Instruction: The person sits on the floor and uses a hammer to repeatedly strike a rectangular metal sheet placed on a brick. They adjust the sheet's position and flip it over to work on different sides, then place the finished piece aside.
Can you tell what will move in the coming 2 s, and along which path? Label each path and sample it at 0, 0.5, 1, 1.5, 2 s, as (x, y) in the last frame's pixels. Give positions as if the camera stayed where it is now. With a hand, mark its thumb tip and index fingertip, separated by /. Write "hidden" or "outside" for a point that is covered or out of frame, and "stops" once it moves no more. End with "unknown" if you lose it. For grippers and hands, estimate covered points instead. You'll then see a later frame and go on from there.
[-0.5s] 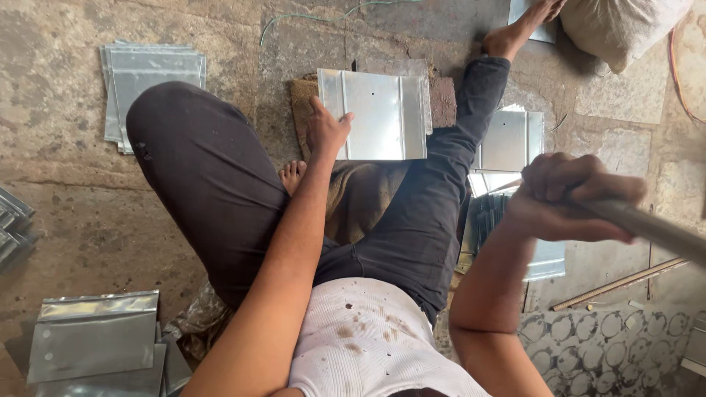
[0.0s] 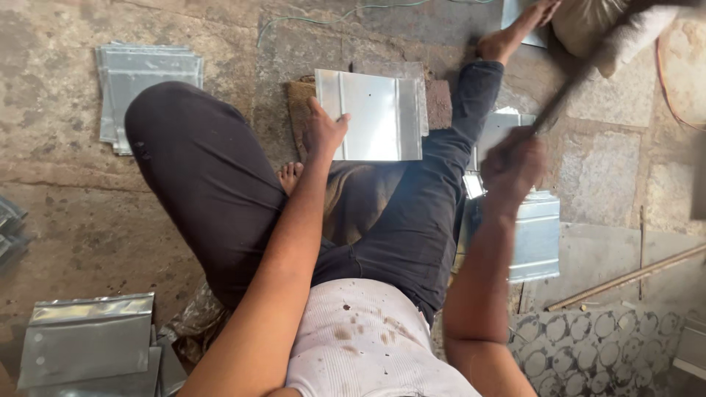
hammer: (579, 77) (410, 111) (634, 246) (575, 75) (416, 91)
right hand: (534, 145)/(509, 141) (417, 158)/(414, 163) (561, 214)/(550, 176) (538, 140)/(506, 138) (421, 137)/(409, 151)

